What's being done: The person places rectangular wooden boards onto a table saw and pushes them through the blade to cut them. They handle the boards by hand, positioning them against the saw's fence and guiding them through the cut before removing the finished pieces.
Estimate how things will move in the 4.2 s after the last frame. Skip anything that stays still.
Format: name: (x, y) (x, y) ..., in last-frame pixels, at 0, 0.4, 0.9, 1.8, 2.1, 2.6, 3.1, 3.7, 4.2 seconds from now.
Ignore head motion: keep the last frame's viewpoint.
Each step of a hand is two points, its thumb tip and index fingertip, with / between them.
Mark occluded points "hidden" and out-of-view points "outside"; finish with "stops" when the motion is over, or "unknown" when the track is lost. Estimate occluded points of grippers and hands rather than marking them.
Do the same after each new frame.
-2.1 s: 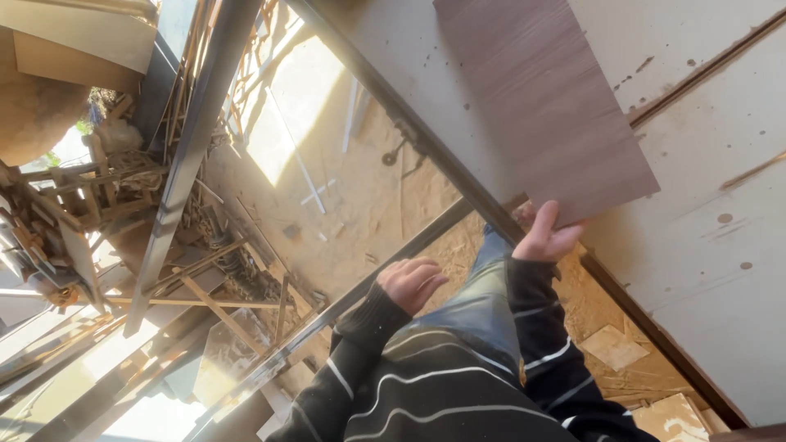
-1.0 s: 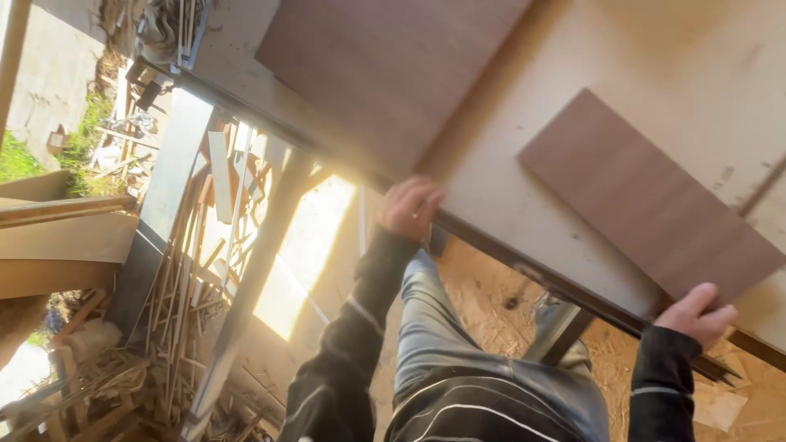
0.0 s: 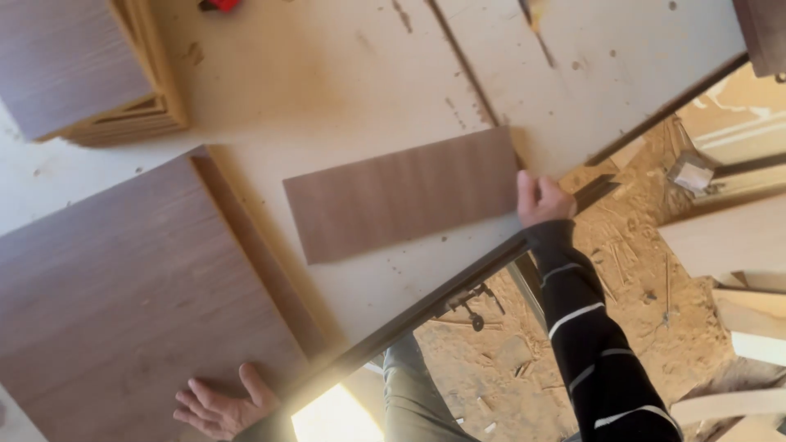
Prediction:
narrow brown board: (403, 195) (391, 206) (410, 195) (381, 189) (372, 172) (338, 177) (327, 187) (294, 188) (294, 188)
large square brown panel: (141, 325) (131, 334) (149, 306) (108, 319) (102, 322) (67, 329) (93, 316) (14, 343) (97, 320)
sliding saw table with metal fence: (289, 104) (281, 110) (201, 142) (257, 146) (277, 138) (241, 138) stops
left hand: (245, 365)/(189, 383) (231, 375)/(177, 397) (248, 348)/(201, 361) (238, 342)/(184, 350) (233, 354)/(179, 357) (172, 370)/(123, 381) (33, 398)/(0, 421) outside (108, 440)/(123, 433)
right hand: (525, 174)/(531, 197) (510, 182)/(522, 208) (489, 192)/(508, 189) (418, 208)/(444, 147) (416, 185)/(432, 126) (383, 191)/(397, 128) (358, 216)/(359, 184) (221, 344)/(236, 329) (293, 339)/(286, 304)

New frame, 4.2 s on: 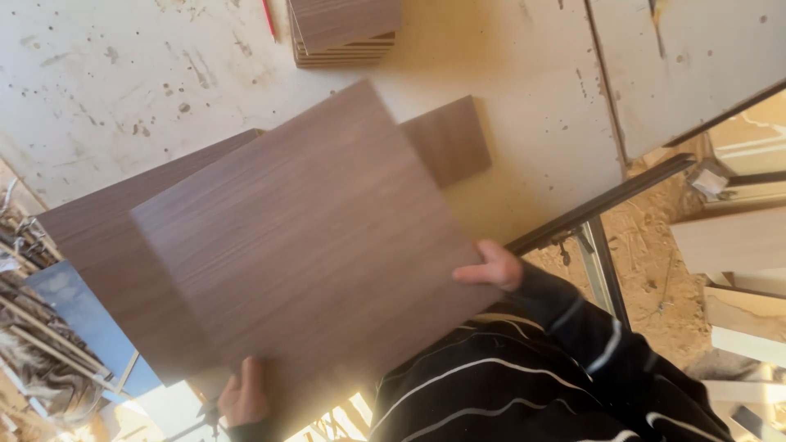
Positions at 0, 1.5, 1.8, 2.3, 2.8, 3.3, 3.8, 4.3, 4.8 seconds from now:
large square brown panel: (319, 252) (699, 77) (765, 85) outside outside (736, 68) (732, 72) (735, 73) (746, 72)
left hand: (248, 367)/(255, 362) (540, 151)/(514, 184) (571, 191)/(552, 211) (604, 223)/(605, 212) (585, 211)/(580, 215) (535, 193)/(513, 177) (531, 204)/(512, 190) (529, 205)/(512, 188) (539, 202)/(522, 184)
right hand: (459, 279)/(438, 249) (670, 114)/(674, 117) (690, 129)/(712, 119) (590, 219)/(572, 224) (598, 194)/(609, 200) (674, 113)/(686, 109) (678, 119)/(681, 129) (682, 123)/(684, 134) (686, 122)/(686, 132)

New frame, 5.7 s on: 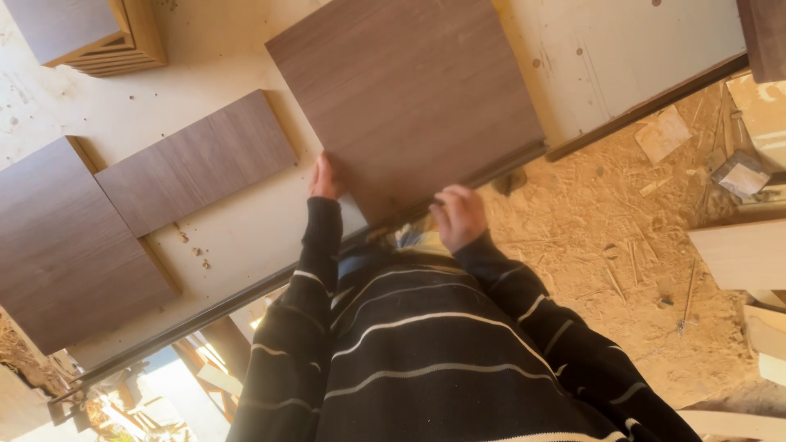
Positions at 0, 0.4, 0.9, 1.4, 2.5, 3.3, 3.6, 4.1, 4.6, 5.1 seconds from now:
large square brown panel: (408, 92) (409, 88) (407, 84) (407, 78) (402, 82) (440, 99) stops
sliding saw table with metal fence: (209, 68) (208, 57) (195, 59) (193, 45) (190, 62) (255, 164) (261, 165) (250, 179) (253, 192) (232, 210)
left hand: (322, 157)/(325, 150) (319, 154)/(327, 149) (309, 151)/(327, 148) (312, 149)/(329, 146) (325, 151)/(335, 151) (400, 208)/(398, 195) (402, 212)/(400, 196) (400, 220)/(385, 199) (372, 230)/(373, 212) (330, 255)/(320, 241)
right hand: (435, 204)/(443, 193) (433, 207)/(435, 191) (443, 196)/(438, 185) (440, 194)/(438, 178) (439, 202)/(442, 173) (407, 225)/(397, 230) (407, 226)/(398, 223) (384, 232)/(391, 241) (397, 248)/(403, 233) (358, 262)/(358, 247)

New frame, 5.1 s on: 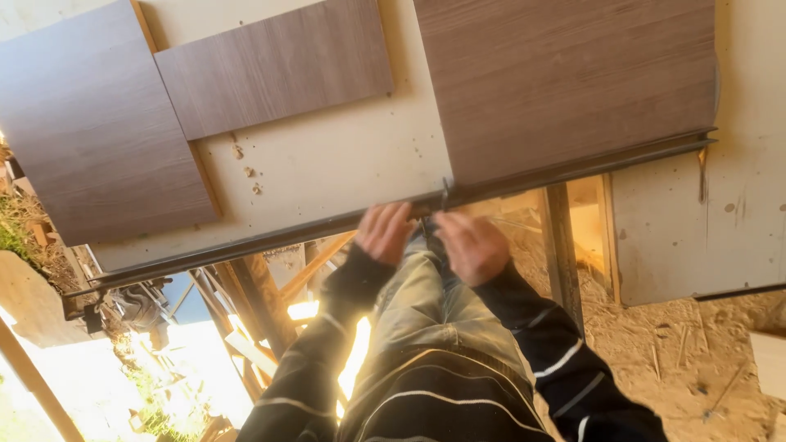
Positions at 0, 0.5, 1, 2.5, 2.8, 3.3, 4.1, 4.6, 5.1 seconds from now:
large square brown panel: (571, 68) (571, 68) (571, 68) (571, 68) (571, 68) (542, 14) (512, 17) (524, 16) (493, 51)
sliding saw table with metal fence: (332, 153) (332, 153) (332, 153) (332, 153) outside outside outside (307, 2) (257, 92)
left hand: (408, 222)/(403, 204) (395, 221)/(401, 210) (399, 226)/(396, 210) (391, 225)/(387, 212) (377, 217)/(373, 200) (400, 197)/(399, 195) (405, 195)/(403, 191) (402, 192)/(401, 194) (407, 188)/(398, 165)
right hand: (438, 233)/(443, 216) (434, 254)/(433, 241) (447, 244)/(454, 234) (443, 245)/(425, 270) (453, 223)/(450, 241) (487, 146)/(508, 119) (481, 136)/(491, 107) (483, 141)/(493, 112) (577, 103)/(590, 97)

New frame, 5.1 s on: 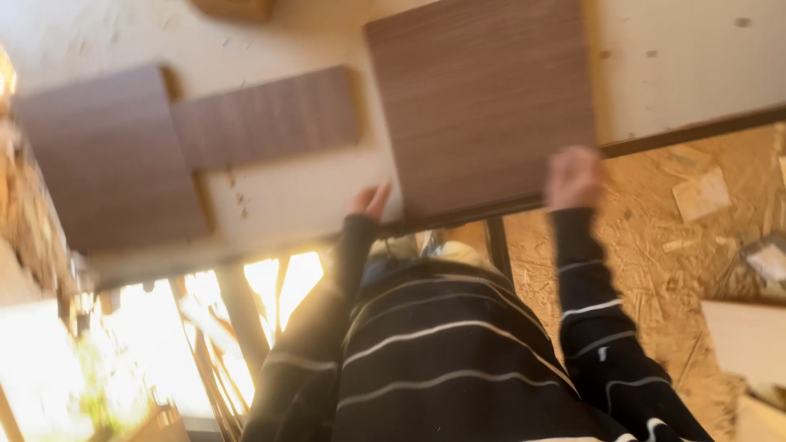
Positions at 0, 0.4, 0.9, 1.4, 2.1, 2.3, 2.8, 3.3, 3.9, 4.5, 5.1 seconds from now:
narrow brown board: (265, 118) (265, 118) (265, 118) (265, 118) (265, 118) (218, 126) (189, 105) (220, 164) (435, 188) (492, 189) (505, 182)
large square brown panel: (483, 104) (491, 118) (482, 113) (206, 166) (125, 145) (92, 145) stops
left hand: (392, 207)/(386, 184) (387, 165)/(391, 176) (372, 179)/(369, 194) (99, 252)/(119, 250) (56, 181)/(47, 181) (101, 166)/(92, 159) (150, 149)/(135, 137) (143, 202)/(189, 159) (340, 257)/(356, 227) (375, 239)/(371, 227) (400, 228)/(384, 226)
right hand: (549, 159)/(560, 154) (578, 153)/(583, 181) (600, 144)/(612, 167) (268, 187)/(290, 208) (185, 210)/(202, 208) (212, 176)/(190, 112) (213, 162)/(170, 100) (251, 203)/(214, 126) (415, 239)/(388, 162) (470, 234)/(443, 170) (466, 206)/(465, 152)

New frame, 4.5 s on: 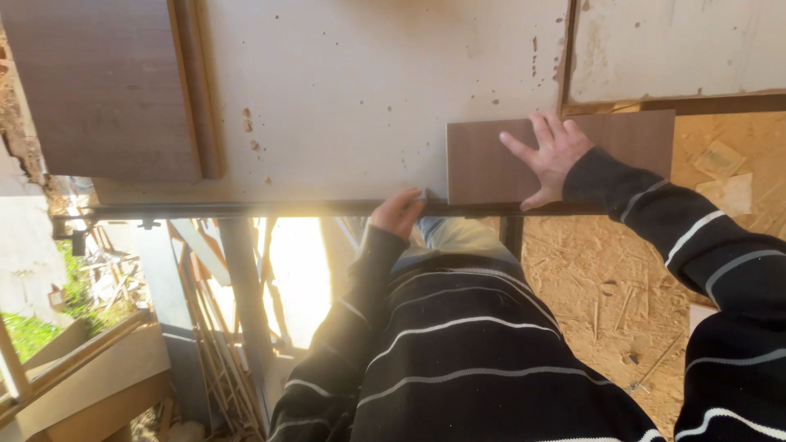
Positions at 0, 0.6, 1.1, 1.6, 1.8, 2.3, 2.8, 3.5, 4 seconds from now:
narrow brown board: (560, 160) (575, 151) (581, 143) (575, 76) (562, 95) (550, 108) (549, 140) (544, 140) (534, 158)
sliding saw table with metal fence: (332, 86) (332, 86) (332, 86) (332, 86) (332, 86) (332, 86) (332, 86) (325, 39) (321, 85)
left hand: (419, 205)/(415, 191) (444, 194)/(425, 190) (423, 193)/(428, 179) (419, 191)/(404, 155) (420, 199)/(407, 163) (424, 201)/(412, 165) (417, 179)/(411, 166) (407, 187)/(403, 182) (406, 189)/(409, 182)
right hand: (525, 206)/(503, 133) (522, 175)/(528, 113) (572, 119)/(617, 109) (544, 126)/(543, 129) (521, 148)/(522, 150) (471, 122)/(501, 67) (474, 141)/(508, 99) (478, 131)/(511, 96) (479, 138)/(511, 108)

